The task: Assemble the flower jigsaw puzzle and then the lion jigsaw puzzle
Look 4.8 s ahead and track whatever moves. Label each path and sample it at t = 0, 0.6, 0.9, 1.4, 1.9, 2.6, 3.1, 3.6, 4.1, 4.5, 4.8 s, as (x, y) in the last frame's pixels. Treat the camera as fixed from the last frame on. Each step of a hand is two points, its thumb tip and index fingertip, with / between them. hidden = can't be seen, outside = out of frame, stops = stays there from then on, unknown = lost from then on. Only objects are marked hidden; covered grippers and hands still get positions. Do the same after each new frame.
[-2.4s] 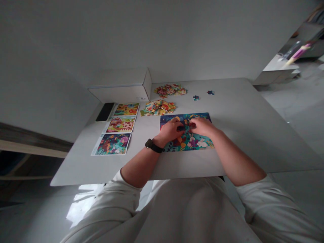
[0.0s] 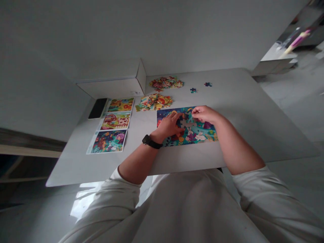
blue and teal puzzle piece: (193, 90) (193, 90) (193, 90) (193, 90) (193, 90) (193, 92) (183, 110) (202, 107) (188, 114) stops
left hand: (183, 129)/(183, 115) (185, 130)/(189, 120) (189, 135)/(192, 128) (189, 134)/(192, 128) (179, 118)/(181, 114) (177, 115)/(179, 111) (179, 111)/(178, 111) (179, 115)/(178, 110) (181, 115)/(179, 111) (180, 116)/(180, 110) (183, 119)/(185, 116)
right hand: (189, 116)/(191, 116) (195, 120)/(193, 120) (195, 120)/(193, 118) (195, 125)/(192, 123) (203, 94)/(202, 94) (193, 94)/(195, 92) (186, 111)/(189, 108) (200, 98)/(199, 102) (186, 115)/(188, 113) (194, 114)/(193, 112) (194, 115)/(191, 112)

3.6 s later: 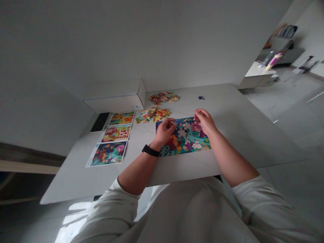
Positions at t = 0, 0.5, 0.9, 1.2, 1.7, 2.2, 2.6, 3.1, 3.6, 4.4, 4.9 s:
blue and teal puzzle piece: (196, 118) (184, 124) (188, 123) (186, 124) (188, 124) (186, 125) (184, 126) (184, 126) (184, 126) hidden hidden
dark blue puzzle piece: (201, 97) (201, 97) (201, 97) (201, 97) (201, 97) (201, 97) (201, 97) (200, 98) (196, 102) (180, 126) (180, 129)
left hand: (176, 125)/(175, 121) (178, 126)/(176, 122) (177, 126)/(177, 121) (180, 129)/(182, 126) (185, 137)/(187, 129) (187, 138)/(187, 130) (187, 139)/(186, 131) (182, 133)/(185, 126) (179, 129)/(180, 123) (178, 126)/(174, 124) (179, 129)/(177, 128)
right hand: (194, 110)/(194, 113) (182, 125)/(184, 123) (190, 125)/(189, 122) (190, 125)/(187, 123) (192, 123)/(190, 122) (190, 127)/(188, 126) (190, 122)/(189, 123) (203, 99)/(203, 98) (197, 104)/(200, 103) (182, 128)/(184, 127) (182, 131)/(182, 129)

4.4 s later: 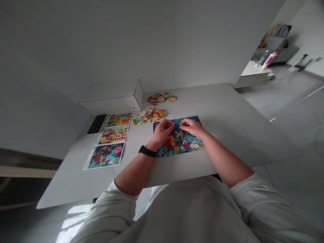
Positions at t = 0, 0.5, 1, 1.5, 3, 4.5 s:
flower jigsaw puzzle: (179, 136) (179, 136) (179, 136) (179, 136) (179, 136) (203, 105)
dark blue puzzle piece: (177, 126) (178, 129) (179, 131) (178, 133) (180, 134) hidden
left hand: (175, 127)/(171, 124) (176, 129)/(174, 128) (172, 128)/(172, 121) (176, 133)/(176, 129) (165, 140)/(167, 132) (188, 117)/(189, 113)
right hand: (179, 128)/(181, 127) (180, 131)/(179, 129) (182, 133)/(181, 129) (185, 128)/(184, 127) (190, 136)/(187, 132) (216, 115)/(214, 111)

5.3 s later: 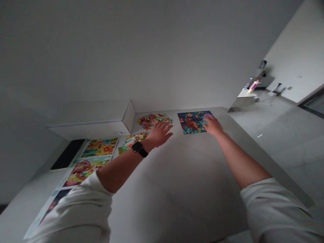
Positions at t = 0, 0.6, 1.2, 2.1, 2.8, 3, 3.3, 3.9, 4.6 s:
pile of lion puzzle pieces: (135, 141) (134, 144) (152, 146) (160, 144) (160, 142) stops
left hand: (170, 133)/(172, 127) (138, 154)/(136, 137) (155, 152)/(156, 139) (152, 152)/(152, 141) (156, 148)/(154, 139) (154, 148)/(151, 140) (152, 155)/(153, 148) (155, 158)/(158, 153) (155, 158)/(159, 153)
right hand: (203, 124)/(201, 121) (141, 153)/(135, 137) (167, 148)/(162, 139) (179, 147)/(176, 139) (178, 144)/(177, 137) (179, 142)/(179, 135) (182, 140)/(182, 135) stops

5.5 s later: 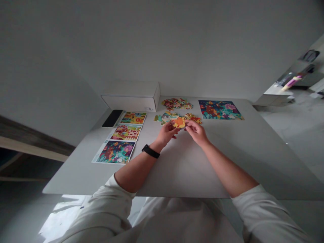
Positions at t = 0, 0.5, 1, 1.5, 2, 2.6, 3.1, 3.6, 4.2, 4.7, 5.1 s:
orange and yellow corner piece: (179, 122) (185, 129) (204, 151) (206, 157) stops
orange and yellow striped piece: hidden hidden hidden hidden hidden (200, 122) (204, 121) (191, 119) (183, 127) (186, 131) (192, 140)
left hand: (182, 128)/(176, 125) (186, 136)/(182, 130) (193, 150)/(198, 145) (199, 170)/(207, 166) (198, 165)/(205, 160) (188, 144)/(192, 142) (187, 143)/(191, 141) (184, 132)/(183, 128) (183, 130)/(178, 126) (184, 135)/(183, 125) (190, 145)/(194, 137)
right hand: (185, 127)/(184, 123) (188, 127)/(188, 125) (206, 149)/(206, 147) (209, 156)/(206, 153) (208, 132)/(207, 131) (201, 126)/(201, 124) (204, 124)/(205, 123) (193, 124)/(196, 122) (185, 129)/(188, 128) (187, 132)/(190, 131) (199, 141)/(197, 137)

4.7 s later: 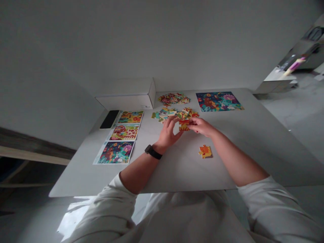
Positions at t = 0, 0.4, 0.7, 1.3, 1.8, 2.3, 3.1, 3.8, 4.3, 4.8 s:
orange and yellow striped piece: (184, 126) (191, 135) (195, 150) (197, 152) (198, 151) (196, 149) stops
left hand: (182, 130)/(180, 120) (189, 140)/(192, 132) (192, 154)/(199, 146) (195, 159)/(198, 150) (194, 156)/(199, 150) (193, 153)/(197, 147) (177, 131)/(177, 122) (182, 128)/(182, 117) (173, 124)/(172, 116) (184, 131)/(186, 122)
right hand: (185, 127)/(188, 125) (198, 135)/(196, 132) (210, 148)/(205, 145) (209, 156)/(203, 153) (210, 155)/(203, 152) (207, 152)/(201, 149) (187, 125)/(184, 119) (189, 122)/(187, 117) (194, 121)/(193, 116) (192, 122)/(191, 121)

